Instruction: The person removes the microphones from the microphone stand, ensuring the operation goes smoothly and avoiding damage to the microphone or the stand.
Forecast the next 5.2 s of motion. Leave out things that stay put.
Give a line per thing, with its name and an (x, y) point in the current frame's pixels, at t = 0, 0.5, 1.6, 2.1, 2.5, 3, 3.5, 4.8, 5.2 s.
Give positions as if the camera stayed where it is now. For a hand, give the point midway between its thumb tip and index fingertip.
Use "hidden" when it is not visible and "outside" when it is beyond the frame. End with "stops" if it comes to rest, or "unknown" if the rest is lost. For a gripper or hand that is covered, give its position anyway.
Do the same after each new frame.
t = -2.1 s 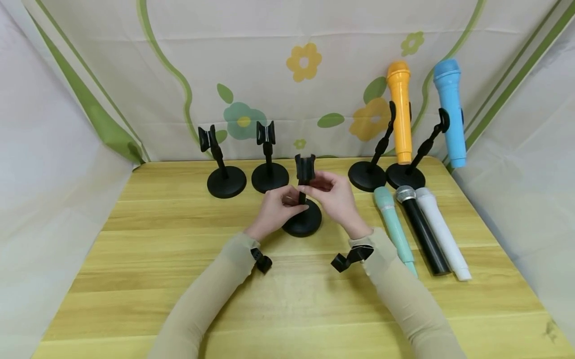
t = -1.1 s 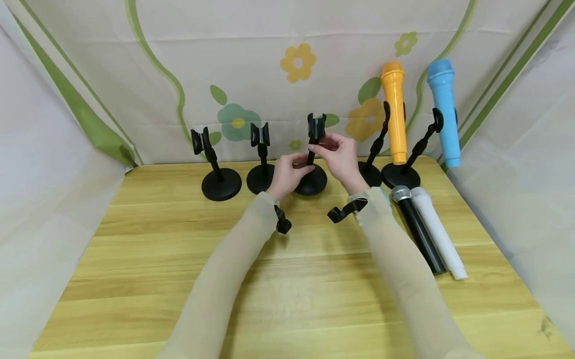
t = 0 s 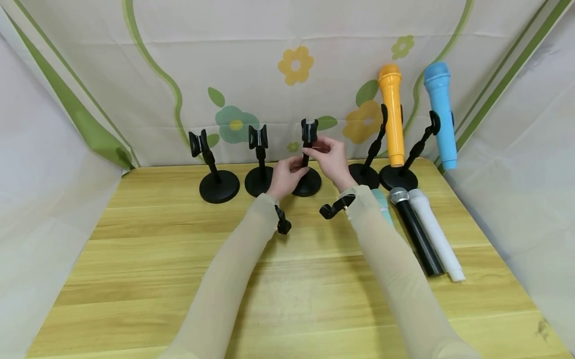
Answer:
black microphone stand: (372, 153) (372, 153) (372, 153) (372, 153) (373, 153) (373, 153) (377, 146) (323, 189) (298, 205)
orange microphone: (393, 115) (393, 115) (393, 115) (393, 115) (394, 115) (393, 115) (401, 107) (336, 158) (306, 172)
left hand: (307, 162) (304, 161) (300, 189) (284, 198) (278, 205) (276, 213) (279, 212) (289, 215) (292, 223)
right hand: (305, 143) (325, 150) (382, 162) (381, 149) (379, 143) (378, 144) (384, 138) (328, 197) (300, 206)

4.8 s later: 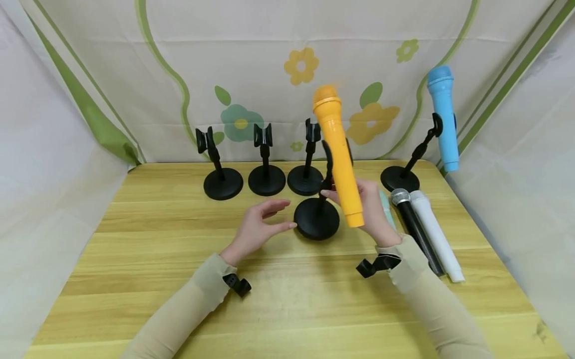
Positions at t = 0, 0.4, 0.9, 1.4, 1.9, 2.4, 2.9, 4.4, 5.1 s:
black microphone stand: (326, 186) (302, 202) (290, 207) stops
orange microphone: (340, 157) (310, 170) (293, 176) (292, 180) (292, 179) (292, 179) (292, 179) (292, 170) (290, 160)
right hand: (330, 195) (303, 203) (289, 206) (292, 208) (309, 189) (316, 162) (293, 163) (290, 153) (288, 142)

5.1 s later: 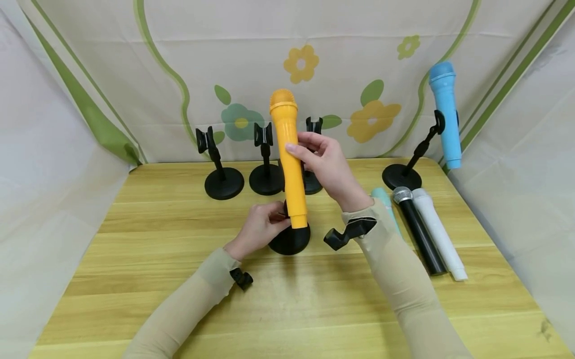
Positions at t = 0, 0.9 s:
orange microphone: (290, 160) (288, 144)
right hand: (288, 141) (287, 125)

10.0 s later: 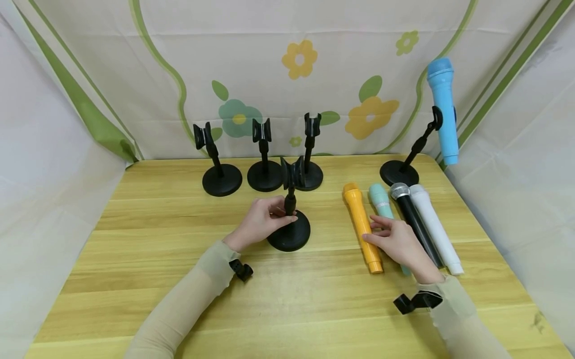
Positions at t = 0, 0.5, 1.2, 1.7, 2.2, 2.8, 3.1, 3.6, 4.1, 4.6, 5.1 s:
black microphone stand: (290, 201) (291, 201) (291, 202) (290, 202) (290, 203) (290, 205) (291, 205) (290, 209) (282, 206) (238, 189) (216, 197)
left hand: (296, 215) (295, 215) (296, 216) (295, 216) (295, 215) (295, 215) (295, 215) (293, 221) (285, 216) (243, 201) (222, 207)
right hand: (369, 225) (346, 191) (291, 182) (291, 186) (290, 191) (291, 193) (291, 194) (290, 201) (281, 196) (233, 177) (209, 186)

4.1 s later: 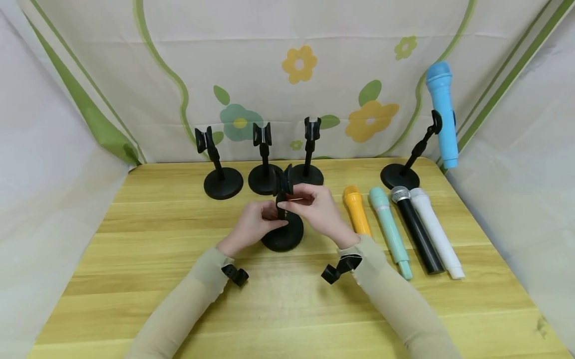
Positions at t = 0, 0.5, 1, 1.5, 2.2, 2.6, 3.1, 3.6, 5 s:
black microphone stand: (282, 208) (239, 192) (217, 200) stops
left hand: (285, 219) (244, 204) (223, 210) (221, 209) (215, 203) (206, 209) (223, 226) (251, 230) (278, 222)
right hand: (280, 199) (233, 180) (210, 188) (208, 187) (265, 172) (334, 159) (379, 158) (405, 160) (422, 144)

